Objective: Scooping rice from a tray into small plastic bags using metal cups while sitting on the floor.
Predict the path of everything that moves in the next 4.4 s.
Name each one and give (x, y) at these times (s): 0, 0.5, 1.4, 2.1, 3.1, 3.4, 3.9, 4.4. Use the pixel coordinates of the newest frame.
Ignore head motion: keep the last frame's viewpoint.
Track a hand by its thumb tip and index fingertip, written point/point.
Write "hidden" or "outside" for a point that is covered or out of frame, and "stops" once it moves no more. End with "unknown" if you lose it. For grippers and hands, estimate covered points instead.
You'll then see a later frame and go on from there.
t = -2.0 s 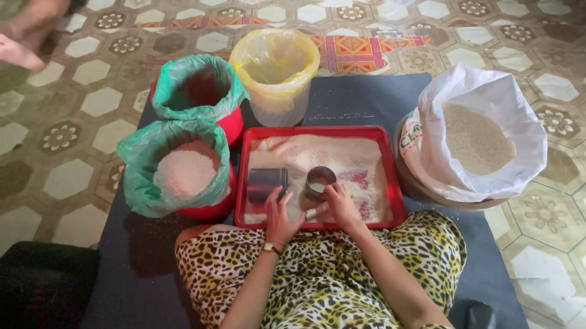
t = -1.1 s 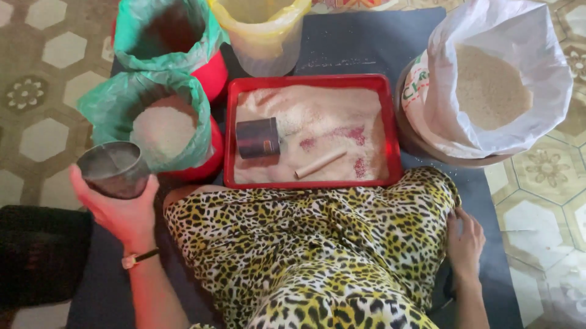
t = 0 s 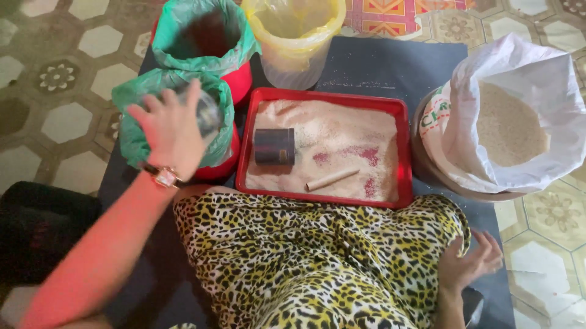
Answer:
small shiny steel cup: (200, 111) (328, 179) (348, 143) (331, 144) (329, 144) (329, 144) (334, 144) (266, 158)
large dark metal cup: (275, 146) (275, 146) (314, 136) (300, 131) (280, 135) (273, 145) stops
pale leveling stick: (332, 179) (332, 179) (332, 179) (332, 179) (345, 146) (339, 124) (363, 180) (361, 180)
left hand: (209, 131)/(192, 81) (324, 200)/(334, 161) (331, 153)/(311, 126) (304, 142)/(275, 119) (296, 156)/(281, 126) (291, 164)/(269, 135) (336, 166)/(331, 152) (270, 171)/(239, 154)
right hand: (460, 239)/(472, 232) (333, 195)/(332, 191) (357, 151)/(358, 153) (331, 159)/(332, 157) (331, 149)/(333, 143) (326, 125)/(328, 119) (344, 182)/(347, 172) (336, 189)/(341, 171)

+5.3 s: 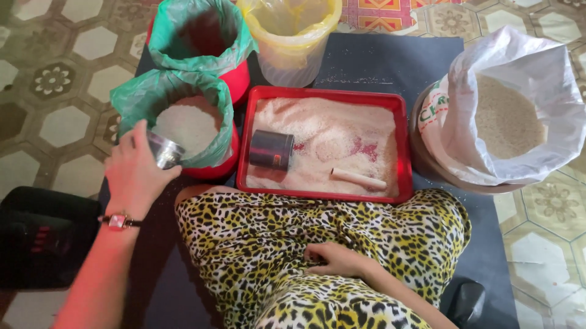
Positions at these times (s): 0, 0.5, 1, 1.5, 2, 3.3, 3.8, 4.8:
small shiny steel cup: (161, 151) (108, 116) (300, 141) (377, 128) (350, 140) (330, 143) (330, 143) (318, 143)
large dark metal cup: (271, 150) (271, 150) (274, 146) (276, 142) (294, 134) (318, 112) (275, 139) (271, 150)
pale leveling stick: (358, 179) (358, 179) (358, 179) (358, 179) (358, 179) (352, 179) (342, 140) (355, 179)
left hand: (176, 169)/(143, 123) (131, 113)/(125, 84) (304, 161)/(307, 112) (293, 158)/(260, 130) (314, 150)/(288, 123) (322, 144)/(329, 115) (291, 158)/(275, 132) (327, 160)/(306, 128)
right hand: (309, 272)/(311, 262) (331, 226)/(333, 222) (336, 193)/(343, 168) (371, 144)/(373, 146) (350, 153)/(351, 156) (357, 187)/(360, 181) (337, 147)/(338, 137) (330, 242)/(330, 220)

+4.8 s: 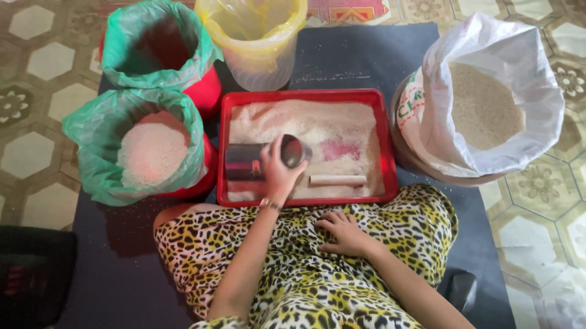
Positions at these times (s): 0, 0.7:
small shiny steel cup: (293, 153) (92, 198)
left hand: (307, 165)/(282, 134) (125, 203)/(59, 171)

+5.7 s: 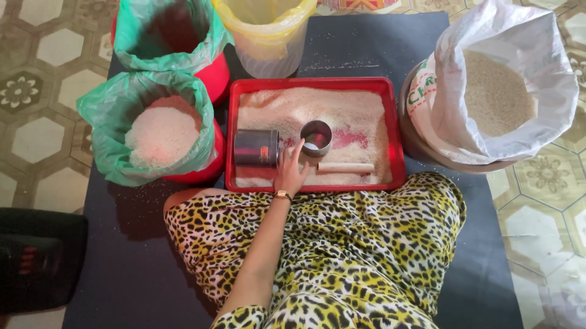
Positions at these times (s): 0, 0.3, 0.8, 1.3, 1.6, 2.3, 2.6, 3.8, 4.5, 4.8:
small shiny steel cup: (316, 138) (316, 138) (316, 138) (329, 98) (333, 134) (335, 133) (344, 128) (305, 135) (305, 135) (313, 137)
large dark metal cup: (256, 148) (256, 148) (256, 148) (256, 141) (266, 135) (291, 133) (270, 146) (258, 110) (254, 141) (256, 151)
pale leveling stick: (345, 167) (345, 167) (345, 167) (345, 167) (345, 167) (345, 167) (345, 167) (338, 158) (326, 150) (338, 173)
left hand: (307, 163)/(304, 139) (307, 164)/(305, 140) (295, 157)/(295, 139) (282, 152)/(250, 129) (291, 150)/(262, 124) (290, 135)/(269, 131) (264, 146)/(248, 148) (280, 126)/(250, 104) (284, 149)/(258, 133) (329, 147)/(302, 115)

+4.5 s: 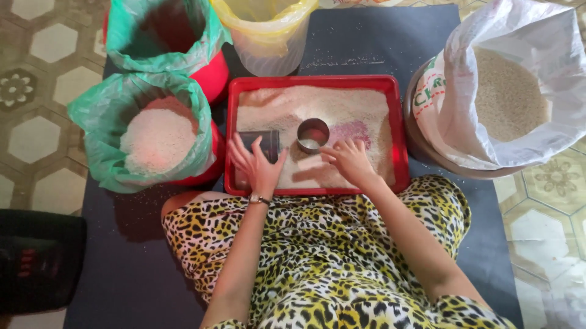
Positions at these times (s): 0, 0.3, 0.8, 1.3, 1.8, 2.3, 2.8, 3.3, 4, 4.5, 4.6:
small shiny steel cup: (312, 136) (319, 138) (287, 155) (109, 198) (72, 149) (167, 132) (345, 135) (343, 100) (367, 142) (363, 133) (378, 131)
large dark metal cup: (257, 146) (260, 158) (260, 158) (260, 158) (260, 158) (260, 158) (260, 158) (263, 140) (294, 138) (303, 141) (292, 148)
pale leveling stick: (333, 152) (346, 175) stops
left hand: (289, 151)/(263, 135) (336, 148)/(308, 114) (300, 169)/(259, 138) (141, 191)/(72, 183) (106, 163)/(86, 121) (181, 141)/(175, 96) (331, 162)/(336, 122) (286, 156)/(255, 129) (316, 149)/(291, 122) (298, 142)/(280, 137) (286, 147)/(271, 144)
right hand: (329, 162)/(324, 151) (346, 173)/(345, 156) (347, 171)/(344, 159) (347, 177)/(346, 166) (348, 177)/(347, 168) (346, 174)/(345, 162) (345, 155)/(350, 158) (336, 110)/(340, 113) (374, 144)/(374, 147) (368, 139)/(367, 143) (365, 143)/(366, 145)

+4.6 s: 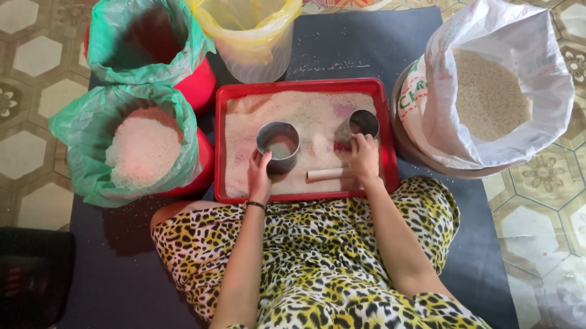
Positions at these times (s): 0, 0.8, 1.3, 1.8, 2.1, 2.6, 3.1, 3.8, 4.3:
small shiny steel cup: (362, 128) (307, 144) (307, 144) (307, 144) (307, 144) (287, 153) (98, 197) (46, 162) (264, 152)
large dark metal cup: (277, 147) (275, 111) (262, 116) (253, 153) (248, 155) (248, 155) (248, 155) (248, 155) hidden
pale leveling stick: (332, 174) (332, 174) (339, 168) (312, 129) (328, 170) (335, 176) stops
left hand: (272, 147)/(258, 146) (298, 139)/(279, 101) (290, 134)/(254, 107) (280, 163)/(255, 143) (291, 161)/(291, 150) (298, 167)/(277, 167) (120, 199)/(53, 188) (87, 156)/(53, 116) (271, 176)/(260, 113)
right hand: (351, 141)/(352, 143) (338, 175)/(342, 169) (341, 177)/(342, 165) (316, 136)/(317, 128) (334, 172)/(333, 158) (338, 163)/(340, 151) (339, 165)/(342, 152) (334, 172)/(339, 160) (315, 175)/(313, 148)

